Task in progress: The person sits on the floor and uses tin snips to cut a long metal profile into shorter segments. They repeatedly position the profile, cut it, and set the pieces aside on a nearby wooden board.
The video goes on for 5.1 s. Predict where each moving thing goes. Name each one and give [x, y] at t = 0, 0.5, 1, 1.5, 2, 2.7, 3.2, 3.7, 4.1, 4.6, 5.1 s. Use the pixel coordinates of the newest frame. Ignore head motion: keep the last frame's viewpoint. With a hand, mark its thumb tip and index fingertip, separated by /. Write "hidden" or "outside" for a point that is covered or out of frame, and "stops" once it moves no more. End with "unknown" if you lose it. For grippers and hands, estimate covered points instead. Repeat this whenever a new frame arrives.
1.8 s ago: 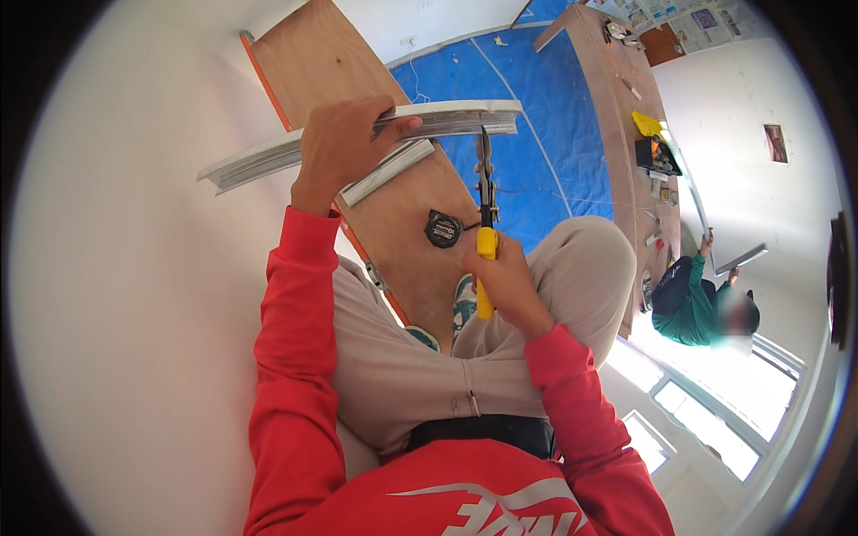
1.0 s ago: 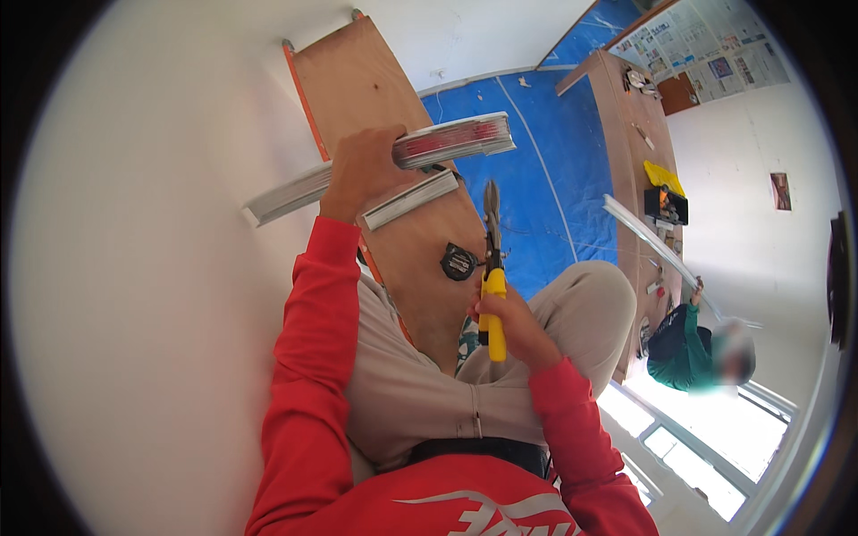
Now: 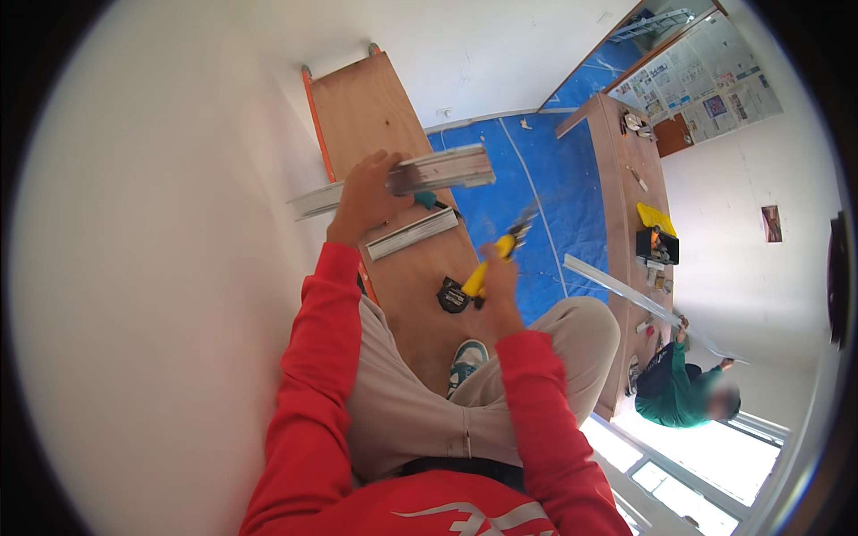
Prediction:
yellow-handled tin snips: [503, 247] [456, 270] [440, 258] [440, 250] hidden hidden [398, 250] stops
long metal profile: [395, 180] [382, 194] [408, 216] [414, 226] [438, 234] [460, 255] [464, 259] [454, 269] [452, 236] [463, 227] [467, 220]
left hand: [410, 194]/[406, 159] [395, 203]/[381, 180] [415, 230]/[405, 204] [433, 239]/[427, 210] [463, 258]/[461, 220] [469, 286]/[472, 247] [474, 286]/[480, 256] [487, 303]/[503, 262] [498, 262]/[482, 215] [496, 237]/[479, 219] [500, 225]/[485, 214]
right hand: [478, 247]/[492, 254] [434, 268]/[472, 288] [428, 260]/[452, 268] [456, 240]/[453, 246] [554, 233]/[543, 244] [562, 282]/[538, 297] [557, 287]/[533, 300] [566, 310]/[555, 291] [575, 240]/[567, 222] [539, 211]/[537, 200] [520, 189]/[522, 180]

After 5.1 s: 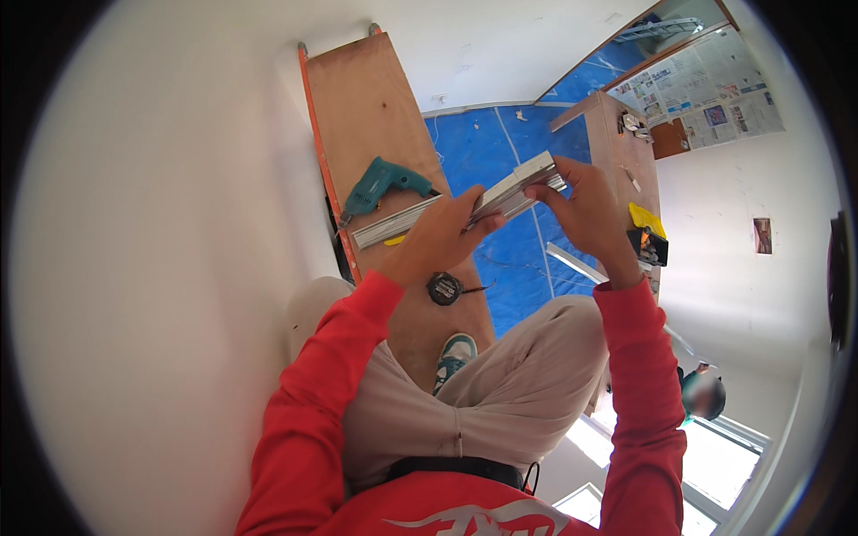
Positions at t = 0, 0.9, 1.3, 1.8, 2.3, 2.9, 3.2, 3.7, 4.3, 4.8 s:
long metal profile: [469, 214] [456, 210] [458, 217] [445, 213] [454, 201] [444, 198] [462, 212] [476, 222] [462, 225] [460, 228]
left hand: [503, 222]/[487, 208] [490, 202]/[483, 209] [495, 212]/[475, 199] [487, 200]/[467, 196] [484, 195]/[461, 196] [462, 205]/[437, 197] [483, 218]/[462, 205] [513, 239]/[485, 221] [505, 247]/[486, 213] [505, 253]/[487, 220]
right hand: [529, 186]/[530, 177] [509, 167]/[515, 154] [527, 183]/[525, 174] [524, 174]/[517, 168] [508, 185]/[499, 164] [508, 230]/[511, 215] [526, 231]/[524, 219] [550, 214]/[546, 201] [535, 196]/[532, 195] [537, 189]/[529, 198]

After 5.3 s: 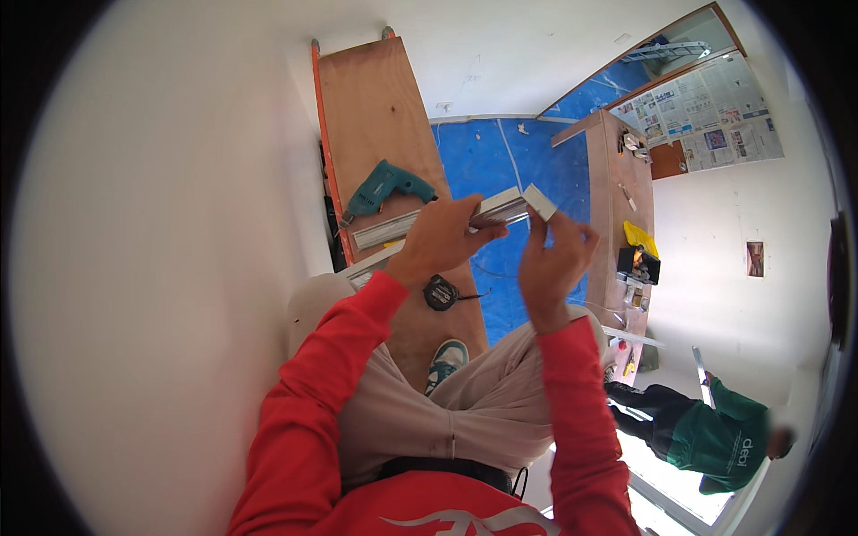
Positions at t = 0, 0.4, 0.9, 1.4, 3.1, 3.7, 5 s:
long metal profile: [449, 225] [467, 222] [481, 208] [497, 255] [483, 256] [476, 246] [489, 261]
left hand: [507, 233]/[476, 219] [511, 238]/[480, 211] [522, 225]/[496, 207] [528, 268]/[535, 204] [513, 292]/[524, 259] [484, 264]/[495, 236] [457, 278]/[458, 244]
right hand: [534, 216]/[533, 198] [553, 208]/[544, 195] [544, 201]/[530, 183] [589, 220]/[576, 214] [576, 286]/[558, 274] [536, 271]/[539, 272] [512, 287]/[498, 288]

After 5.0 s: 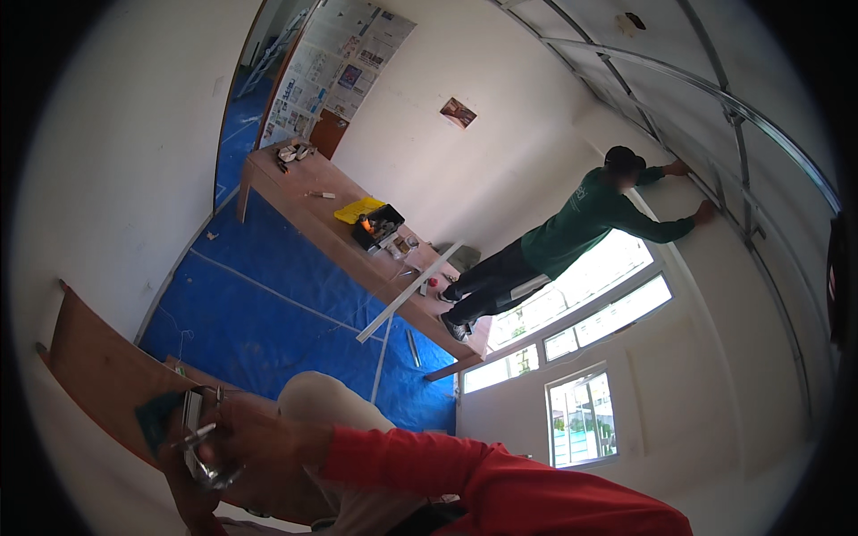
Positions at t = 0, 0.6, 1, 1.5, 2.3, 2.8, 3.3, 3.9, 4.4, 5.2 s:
long metal profile: [198, 431] [181, 455] [163, 461] [183, 446] [178, 447] [209, 444] [202, 435] [178, 435] [211, 434] [229, 433]
left hand: [210, 454]/[186, 434] [214, 450]/[187, 425] [207, 448]/[183, 422] [205, 448]/[190, 426] [218, 451]/[203, 427] [237, 450]/[215, 429] [223, 433]/[204, 411] [209, 434]/[193, 415] [234, 440]/[220, 416] [251, 450]/[226, 420]
right hand: [206, 447]/[211, 449] [225, 420]/[233, 415] [234, 404]/[240, 399] [243, 428]/[255, 424] [241, 426]/[252, 420] [253, 431]/[256, 413] [240, 419]/[256, 411] [256, 417]/[259, 401] [260, 401]/[259, 391] [247, 409]/[263, 412]

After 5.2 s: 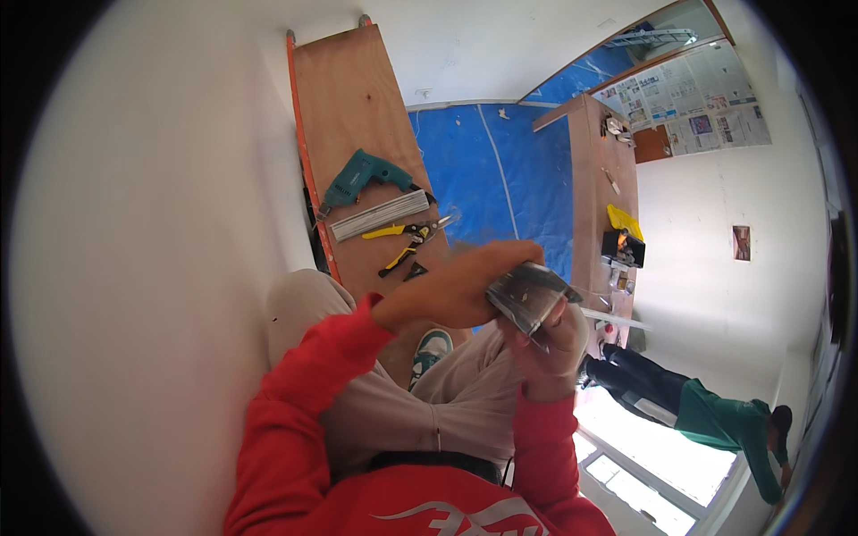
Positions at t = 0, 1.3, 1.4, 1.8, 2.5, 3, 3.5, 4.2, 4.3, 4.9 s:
long metal profile: [509, 284] [407, 186] [390, 174] [331, 166] [309, 232] [333, 257] [316, 260] [318, 260] [317, 258] [333, 256]
small metal offcut: hidden [537, 302] [583, 285] [432, 226] [393, 214] [382, 210] [378, 197] stops
left hand: [516, 317]/[534, 278] [452, 226]/[481, 191] [404, 184]/[427, 153] [352, 152]/[331, 131] [240, 195]/[276, 171] [254, 201]/[293, 190] [249, 197]/[287, 188] [246, 195]/[286, 188] [245, 194]/[284, 188] [278, 199]/[315, 197]
right hand: [559, 293]/[542, 301] [536, 286]/[540, 283] [583, 279]/[578, 276] [443, 223]/[440, 221] [394, 214]/[397, 214] [383, 206]/[389, 207] [398, 274]/[399, 274] [388, 258]/[404, 256] [391, 252]/[408, 251] [391, 246]/[395, 256]

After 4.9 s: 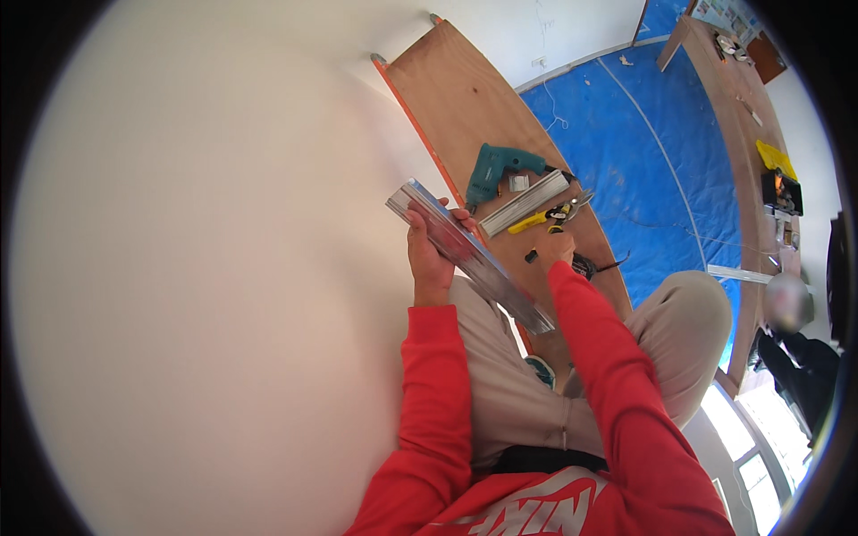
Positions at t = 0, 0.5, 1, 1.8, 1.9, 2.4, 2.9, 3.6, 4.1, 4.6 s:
yellow-handled tin snips: [555, 218] [551, 226] [523, 219] [588, 257] [601, 248] [657, 308] [644, 323] [633, 269] stops
long metal profile: [469, 255] [470, 260] [472, 256] [523, 136] [510, 133] [540, 169] [498, 184] [486, 169] [486, 172] [496, 176]
left hand: [401, 214]/[442, 202] [398, 211]/[444, 206] [406, 201]/[454, 203] [606, 145]/[571, 48] [599, 131]/[572, 38] [610, 180]/[628, 123] [573, 191]/[591, 114] [553, 161]/[569, 95] [553, 158]/[575, 102] [559, 158]/[586, 116]
right hand: [544, 229]/[552, 239] [550, 222]/[549, 235] [549, 232]/[551, 219] [648, 325]/[634, 234] [654, 331]/[642, 236] [630, 368]/[669, 272] [636, 363]/[683, 290] [647, 318]/[681, 239] [643, 323]/[668, 241] [639, 320]/[663, 244]

